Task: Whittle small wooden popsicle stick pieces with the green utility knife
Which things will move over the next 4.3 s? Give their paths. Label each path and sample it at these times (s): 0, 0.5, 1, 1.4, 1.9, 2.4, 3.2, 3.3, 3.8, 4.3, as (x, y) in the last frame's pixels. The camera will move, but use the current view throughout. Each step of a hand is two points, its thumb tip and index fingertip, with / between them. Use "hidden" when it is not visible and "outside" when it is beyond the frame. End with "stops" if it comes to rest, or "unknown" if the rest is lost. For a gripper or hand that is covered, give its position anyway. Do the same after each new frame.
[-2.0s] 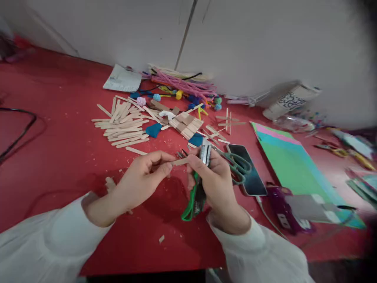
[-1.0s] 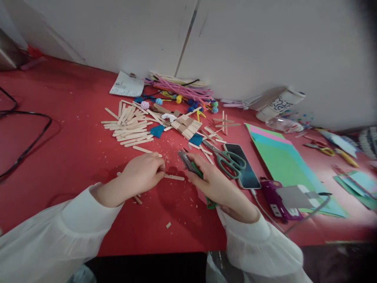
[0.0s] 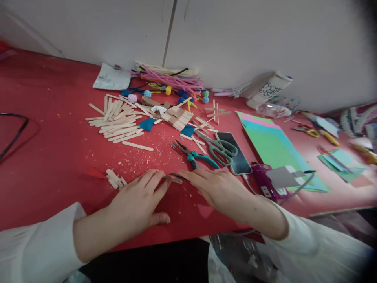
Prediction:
green utility knife: (180, 177) (182, 181) (179, 180) (177, 179) (189, 183) (188, 182) (177, 178) (176, 178) (183, 178) (191, 182)
left hand: (165, 215)/(168, 179) (172, 232)/(171, 183) (173, 232)/(176, 183) (175, 230)/(175, 184) stops
right hand: (202, 185)/(180, 175) (205, 192)/(182, 179) (207, 190)/(183, 178) (201, 191)/(181, 178) (197, 194)/(184, 184) (198, 189)/(188, 187) (196, 185)/(181, 180) (197, 185)/(182, 182) (193, 180)/(181, 183) (200, 190)/(180, 179)

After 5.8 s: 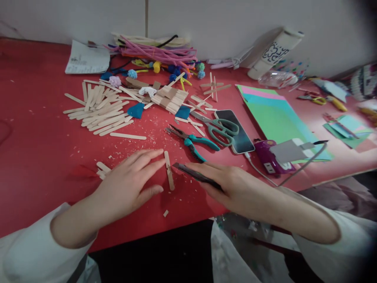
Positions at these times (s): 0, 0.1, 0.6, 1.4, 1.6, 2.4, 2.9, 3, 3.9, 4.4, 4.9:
green utility knife: (201, 178) (201, 178) (203, 180) (193, 177) (192, 175) (180, 168) (199, 174) (199, 174) (180, 168) (199, 174) (210, 189)
left hand: (163, 186)/(166, 163) (167, 193)/(166, 156) (175, 182)/(168, 150) (179, 183)/(168, 151) (180, 183)/(167, 151) (180, 179)/(167, 153) (182, 179)/(168, 153) (181, 178)/(167, 153) (182, 178)/(168, 153) (181, 179)/(167, 153) (180, 182)/(168, 151)
right hand: (205, 180)/(182, 165) (203, 181)/(181, 166) (205, 184)/(182, 168) (202, 179)/(178, 170) (203, 181)/(178, 171) (208, 192)/(185, 180) (197, 177)/(177, 171) (197, 178)/(179, 167) (207, 189)/(185, 181) (196, 177)/(178, 173) (193, 180)/(178, 169)

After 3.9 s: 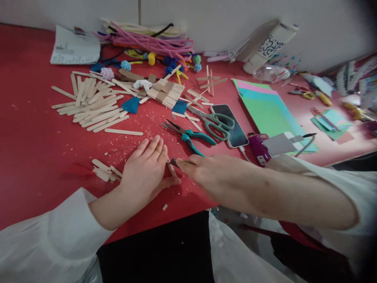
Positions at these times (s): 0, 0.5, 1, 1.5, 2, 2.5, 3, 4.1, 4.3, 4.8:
green utility knife: (178, 163) (197, 168) (207, 182) (201, 174) (197, 174) (196, 173) (190, 169) (186, 172) (187, 169) (196, 174)
right hand: (205, 182)/(183, 175) (194, 171)/(176, 167) (192, 174)/(176, 164) (197, 174)/(177, 161) (194, 174)/(173, 165) (194, 174)/(173, 164) (193, 172)/(174, 169) (194, 177)/(175, 165) (204, 183)/(178, 166) (191, 178)/(173, 166)

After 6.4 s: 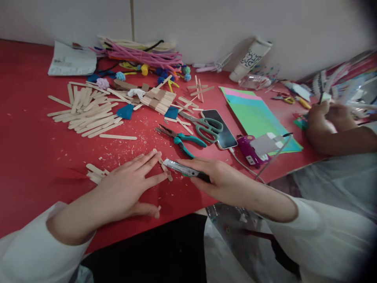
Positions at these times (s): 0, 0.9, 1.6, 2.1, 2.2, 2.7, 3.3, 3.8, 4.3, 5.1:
green utility knife: (191, 171) (175, 169) (183, 169) (176, 167) (175, 166) (174, 164) (172, 166) (171, 165) (171, 165) (165, 164)
right hand: (194, 176)/(174, 161) (198, 185)/(177, 169) (196, 174)/(178, 164) (198, 176)/(176, 165) (198, 177)/(177, 165) (198, 183)/(176, 164) (199, 184)/(176, 167) (199, 182)/(177, 165) (198, 183)/(174, 164) (196, 179)/(176, 172)

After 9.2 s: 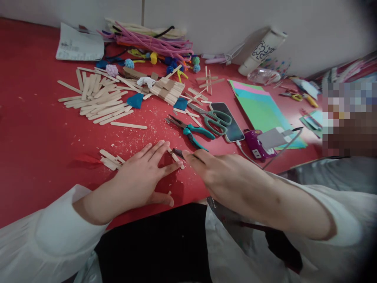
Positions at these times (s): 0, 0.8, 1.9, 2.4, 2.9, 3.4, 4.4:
green utility knife: (180, 153) (181, 155) (206, 164) (195, 160) (192, 160) (185, 155) (209, 159)
right hand: (209, 170)/(187, 159) (205, 174)/(187, 159) (207, 169)/(190, 151) (208, 166)/(185, 153) (210, 167)/(187, 154) (210, 171)/(184, 161) (205, 164)/(191, 147)

